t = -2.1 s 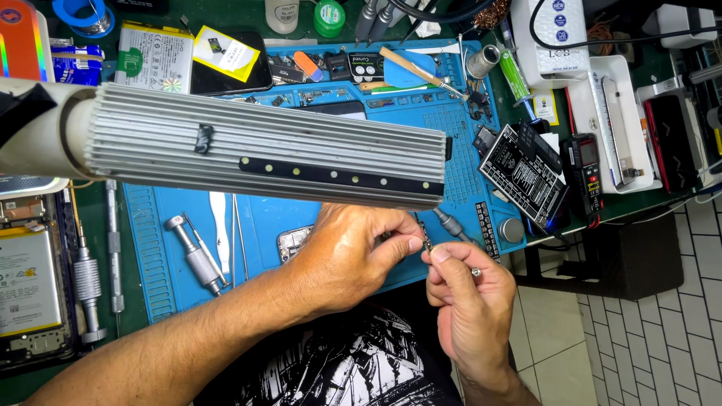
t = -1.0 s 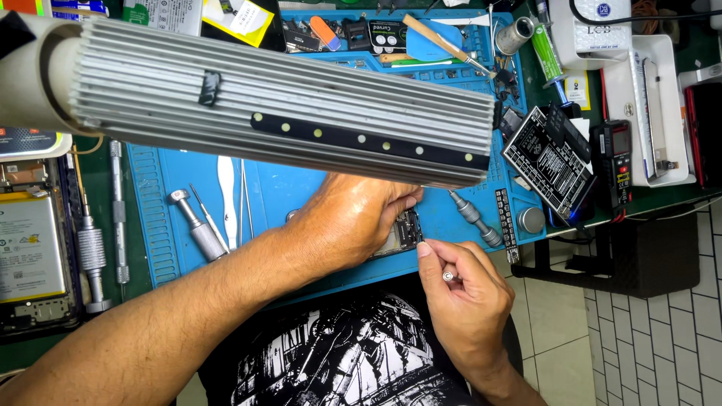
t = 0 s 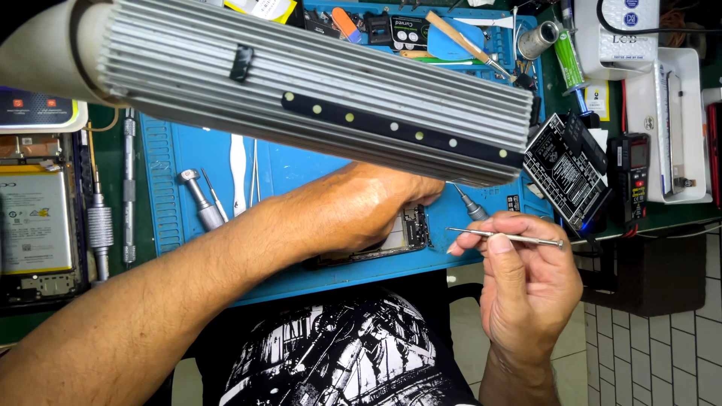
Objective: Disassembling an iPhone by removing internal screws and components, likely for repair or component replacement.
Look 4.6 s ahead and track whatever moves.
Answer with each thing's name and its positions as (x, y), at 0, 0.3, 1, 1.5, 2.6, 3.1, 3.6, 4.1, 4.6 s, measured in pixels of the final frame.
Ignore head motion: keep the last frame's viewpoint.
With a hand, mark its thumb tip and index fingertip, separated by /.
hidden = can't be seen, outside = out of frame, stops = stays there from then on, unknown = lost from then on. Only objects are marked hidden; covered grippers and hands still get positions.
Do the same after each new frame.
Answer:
thin silver screwdriver: (505, 237) (484, 241) (467, 241) (462, 241) (458, 242) (455, 242) stops
left hand: (373, 215)/(395, 211) (367, 206)/(410, 220) (380, 200)/(402, 209) (376, 203)/(401, 214) (382, 201)/(399, 210) (370, 203)/(386, 208) (370, 205)/(385, 210) (370, 205)/(386, 210) (375, 205)/(390, 214)
right hand: (497, 238)/(502, 231) (473, 240)/(476, 233) (454, 236)/(457, 232) (447, 237)/(453, 231) (446, 237)/(450, 231) (442, 237)/(444, 232) stops

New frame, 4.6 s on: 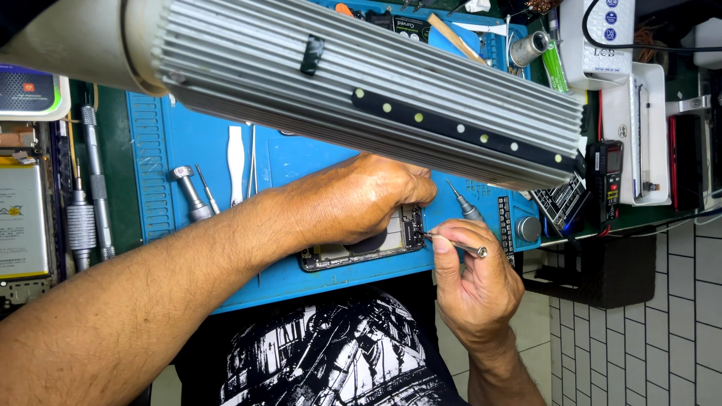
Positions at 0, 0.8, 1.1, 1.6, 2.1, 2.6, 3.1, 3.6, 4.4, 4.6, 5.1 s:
left hand: (379, 208)/(396, 217) (374, 207)/(394, 214) (366, 215)/(393, 216) (383, 209)/(405, 218) (375, 210)/(404, 219) (380, 211)/(402, 217) (385, 212)/(394, 217) (382, 213)/(397, 220) (378, 210)/(397, 215) (380, 207)/(400, 215) (390, 205)/(408, 215)

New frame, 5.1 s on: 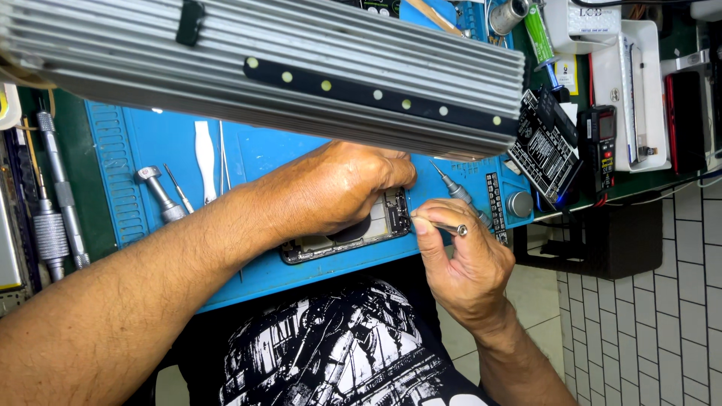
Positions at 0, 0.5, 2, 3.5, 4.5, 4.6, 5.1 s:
thin silver screwdriver: (440, 224) (454, 219) (424, 261) (413, 267) (426, 271) stops
left hand: (365, 192)/(384, 201) (386, 190)/(385, 203) (397, 194)/(397, 188) (381, 220)/(392, 209) (379, 228)/(403, 216) (379, 227)/(402, 217) (371, 229)/(402, 217)
right hand: (420, 220)/(424, 215) (438, 217)/(437, 214) (404, 237)/(407, 229) (411, 246)/(405, 223) (426, 249)/(413, 226) (424, 251)/(410, 225) (426, 244)/(408, 225)

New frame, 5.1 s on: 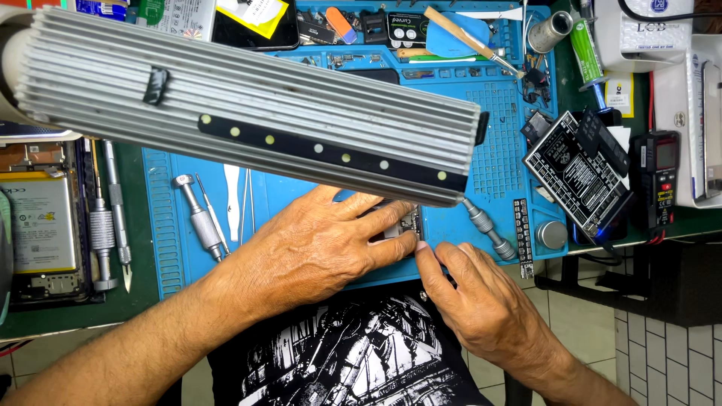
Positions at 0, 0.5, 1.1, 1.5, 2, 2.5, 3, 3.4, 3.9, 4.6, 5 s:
thin silver screwdriver: (429, 296) (430, 297) (447, 293) (460, 290) (450, 219) (446, 211) (451, 229) stops
thick gray precision screwdriver: (486, 226) (486, 226) (486, 226) (486, 226) (486, 226) (486, 226) (501, 210) (544, 252) (528, 254) (544, 216) (543, 216)
left hand: (380, 248)/(413, 238) (374, 247)/(411, 226) (391, 253)/(415, 236) (426, 295)/(417, 237) (431, 304)/(420, 239) (432, 307)/(418, 239) (432, 308)/(417, 237) (428, 289)/(417, 238) (410, 262)/(420, 240) stops
right hand: (438, 267)/(420, 246) (445, 272)/(424, 244) (442, 275)/(427, 248) (458, 278)/(453, 248) (451, 226)/(457, 211) (445, 221)/(452, 203) (485, 212)/(501, 186) (516, 242)/(535, 224) (494, 250)/(529, 223) (518, 201)/(546, 206) (518, 201)/(547, 206)

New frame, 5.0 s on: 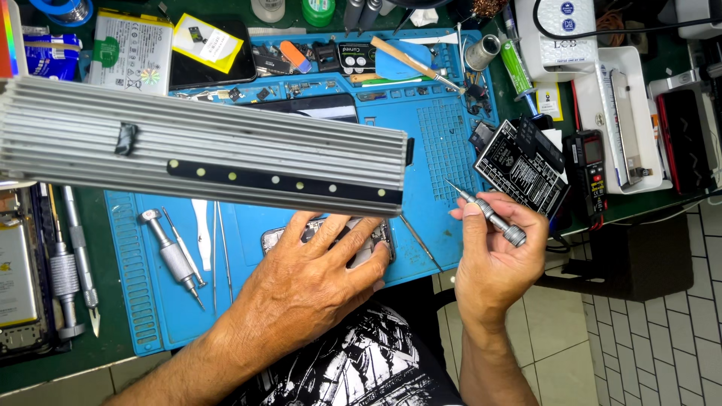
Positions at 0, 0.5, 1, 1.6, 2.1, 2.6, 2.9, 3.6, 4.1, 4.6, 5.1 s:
thick gray precision screwdriver: (493, 218) (437, 296) (428, 295) (429, 294) (433, 294) (444, 289) (447, 288) (444, 287) (436, 287) (393, 285) (381, 281)
left hand: (381, 272)/(383, 247) (354, 262)/(380, 245) (344, 263)/(379, 246) (363, 268)/(379, 249) (360, 256)/(377, 249) (374, 252)/(385, 246) (369, 251)/(384, 245) (371, 251)/(383, 245) (365, 247)/(381, 247) (359, 253)/(372, 250) (360, 253)/(373, 249)
right hand: (473, 206)/(497, 208) (428, 293)/(455, 282) (421, 289)/(448, 277) (420, 290)/(445, 279) (419, 291)/(442, 279) (418, 290)/(442, 280) (420, 289)/(445, 276) (419, 288)/(443, 277) (414, 284)/(439, 272) (400, 273)/(411, 263) (382, 280)/(405, 255)

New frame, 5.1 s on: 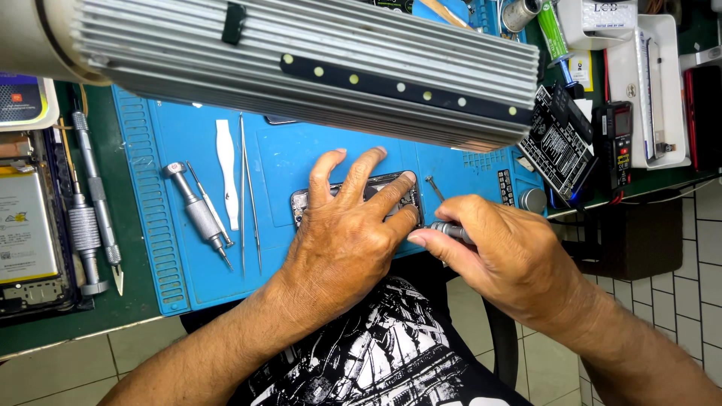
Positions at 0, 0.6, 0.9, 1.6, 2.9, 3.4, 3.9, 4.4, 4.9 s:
thick gray precision screwdriver: (455, 231) (454, 230) (454, 231) (457, 231) (460, 233) (452, 236) (452, 235) (451, 234) (488, 229)
left hand: (397, 216)/(410, 212) (396, 217)/(410, 211) (395, 217)/(415, 204) (395, 217)/(412, 211) (385, 220)/(407, 212) (386, 224)/(409, 211) (378, 220)/(407, 214) stops
right hand: (419, 244)/(445, 218) (424, 249)/(438, 199) (444, 241)/(429, 190) (427, 250)/(440, 191) (430, 239)/(443, 193) (426, 253)/(433, 195) (433, 244)/(430, 199) (425, 241)/(437, 207) (465, 232)/(478, 211)

